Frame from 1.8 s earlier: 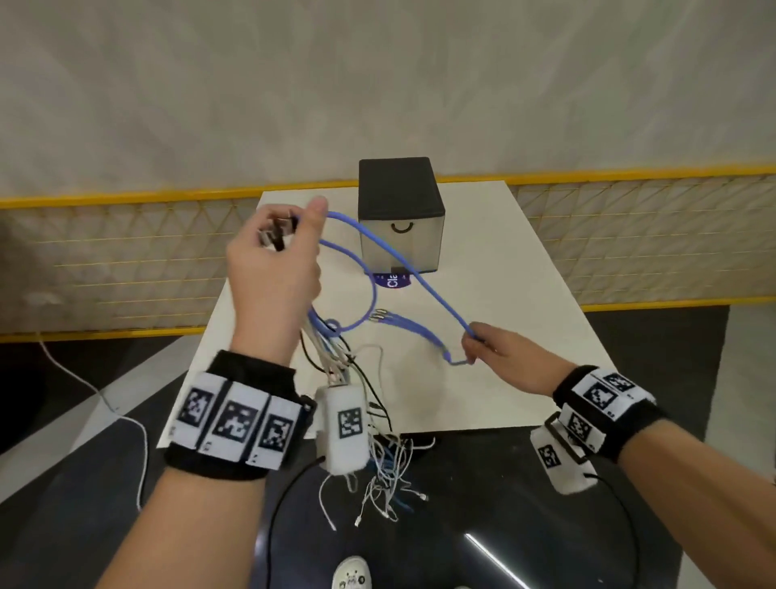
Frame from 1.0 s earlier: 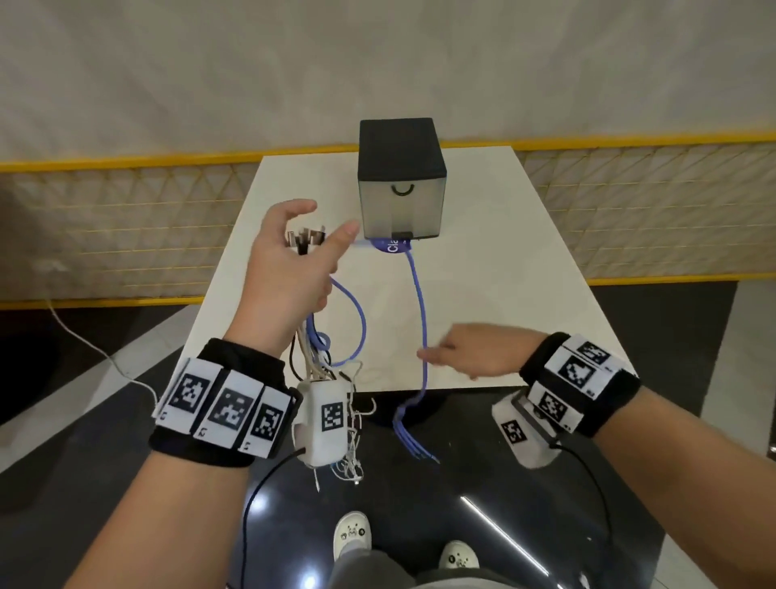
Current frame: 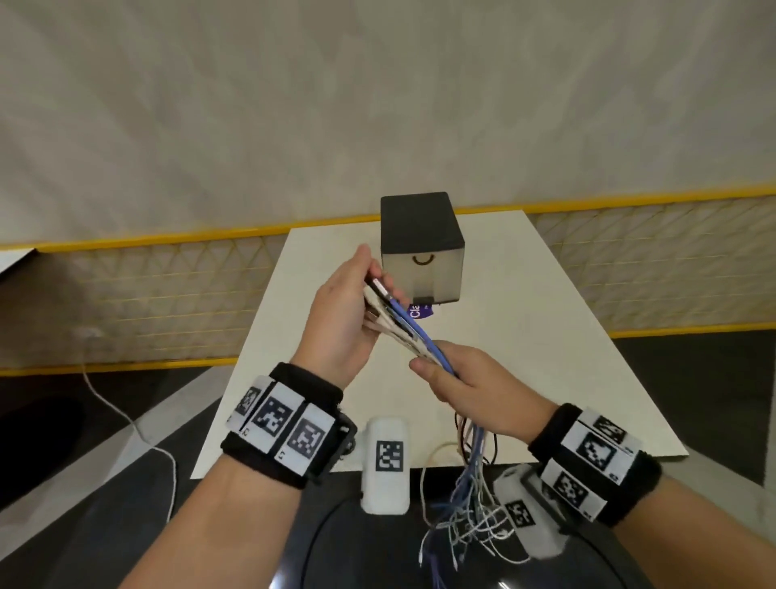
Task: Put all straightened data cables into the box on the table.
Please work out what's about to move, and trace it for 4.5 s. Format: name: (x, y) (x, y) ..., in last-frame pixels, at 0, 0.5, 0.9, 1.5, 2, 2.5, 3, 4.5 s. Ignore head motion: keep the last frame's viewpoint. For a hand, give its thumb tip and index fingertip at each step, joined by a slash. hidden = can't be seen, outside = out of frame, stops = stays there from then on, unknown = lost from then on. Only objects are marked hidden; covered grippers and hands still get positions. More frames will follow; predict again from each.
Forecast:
bundle of white, blue and black data cables: (446, 370) (450, 345) (448, 340) (486, 350) (455, 296) (416, 322) (388, 307) (417, 328)
left hand: (365, 243)/(380, 274) (443, 306)/(427, 310) (392, 260)/(387, 256) (463, 344)/(446, 320) (429, 272)/(429, 291) (427, 274)/(435, 291) (359, 231)/(373, 266) (432, 321)/(410, 329)
right hand: (409, 363)/(432, 383) (421, 329)/(428, 341) (421, 330)/(448, 357) (445, 334)/(463, 348) (448, 297)/(452, 319) (421, 330)/(400, 308) (411, 351)/(412, 300) (443, 333)/(439, 337)

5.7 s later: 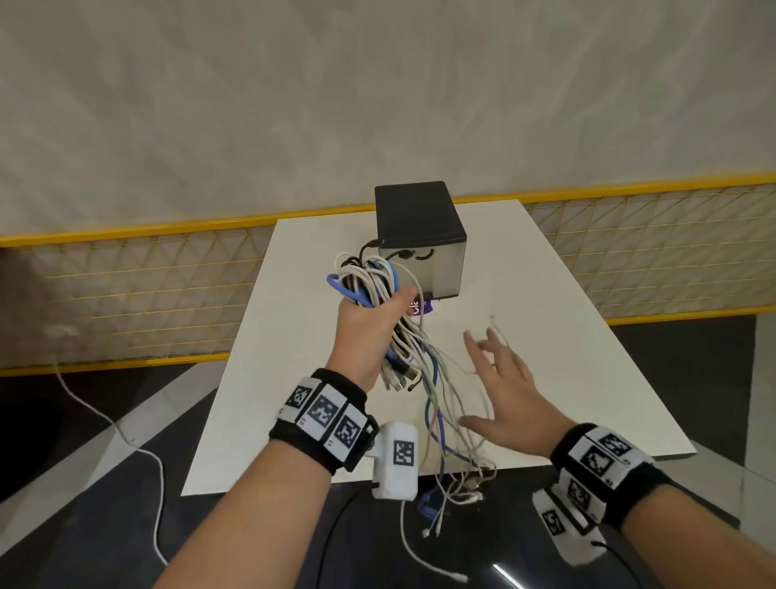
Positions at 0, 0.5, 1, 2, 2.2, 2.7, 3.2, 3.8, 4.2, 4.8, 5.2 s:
bundle of white, blue and black data cables: (394, 334) (394, 334) (371, 311) (348, 330) (346, 337) (378, 375) (350, 409) (410, 391) (393, 365) (379, 337) (369, 327)
left hand: (410, 288)/(402, 291) (428, 309)/(412, 299) (382, 281)/(374, 283) (357, 291)/(352, 299) (361, 302)/(356, 317) (393, 330)/(391, 352) (383, 388)/(354, 399) (424, 401)/(419, 384) (406, 354)/(402, 349) (407, 320)/(394, 315) (393, 304)/(381, 298)
right hand: (458, 411)/(464, 335) (398, 370)/(389, 333) (413, 399)/(409, 381) (402, 438)/(395, 412) (410, 456)/(399, 436) (388, 472)/(381, 400) (421, 402)/(436, 412) (425, 393)/(427, 379) (435, 352)/(425, 359) (402, 367)/(387, 354) (417, 377)/(428, 306)

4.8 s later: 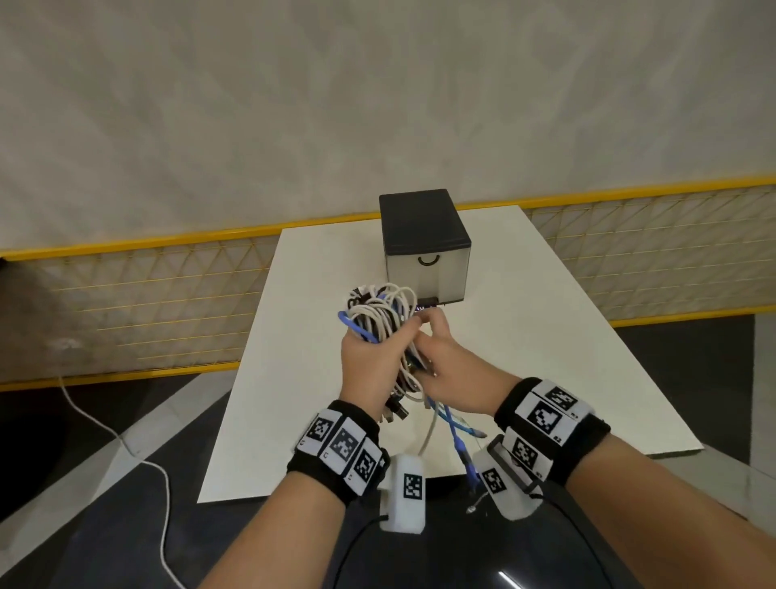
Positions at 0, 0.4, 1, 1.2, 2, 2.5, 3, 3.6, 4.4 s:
bundle of white, blue and black data cables: (394, 340) (384, 331) (367, 337) (367, 347) (397, 360) (374, 347) (377, 353) (370, 337) (366, 337)
left hand: (421, 323)/(408, 319) (407, 308)/(395, 302) (397, 327)/(383, 309) (389, 345)/(383, 334) (425, 355)/(412, 337) (396, 348)/(389, 326) (399, 340)/(391, 324) (391, 331)/(379, 314) (388, 329)/(373, 309)
right hand: (417, 369)/(402, 356) (432, 379)/(441, 309) (412, 337)/(388, 366) (412, 344)/(402, 350) (412, 321)/(377, 328) (451, 327)/(444, 309) (416, 320)/(400, 313) (395, 315)/(373, 295) (427, 339)/(415, 340)

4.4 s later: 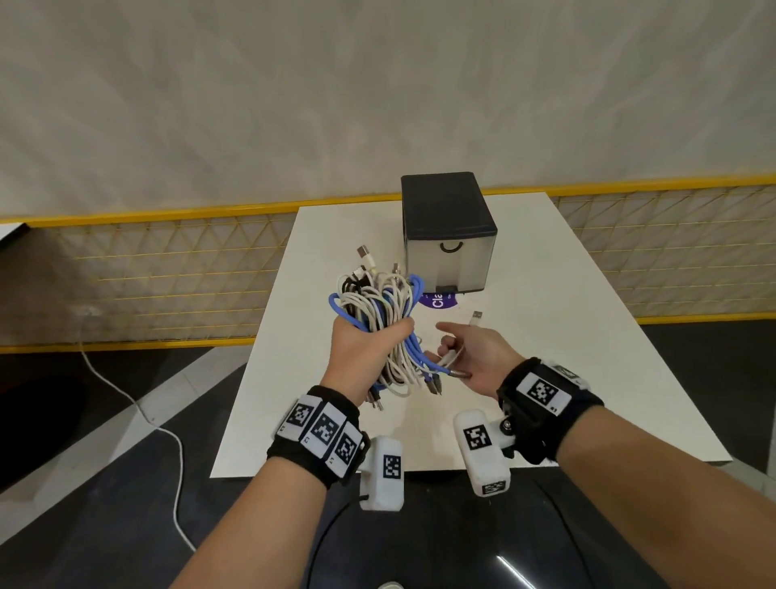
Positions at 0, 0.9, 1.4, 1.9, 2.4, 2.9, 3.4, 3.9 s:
bundle of white, blue and black data cables: (386, 325) (411, 323) (400, 313) (398, 284) (407, 258) (445, 172) (475, 267) (458, 291)
translucent box drawer with black handle: (450, 264) (450, 264) (450, 264) (448, 260) (457, 276) (468, 290) stops
left hand: (410, 319)/(396, 298) (439, 329)/(414, 296) (420, 324)/(413, 301) (419, 280)/(411, 276) (431, 251)/(420, 244) (473, 166)/(460, 145) (489, 278)/(468, 256) (459, 263)/(432, 260)
right hand: (448, 330)/(436, 331) (432, 295)/(403, 290) (454, 267)/(395, 275) (454, 264)/(449, 249) (464, 275)/(461, 265) (462, 296)/(469, 295) (467, 312)/(479, 317) (467, 292)/(480, 302)

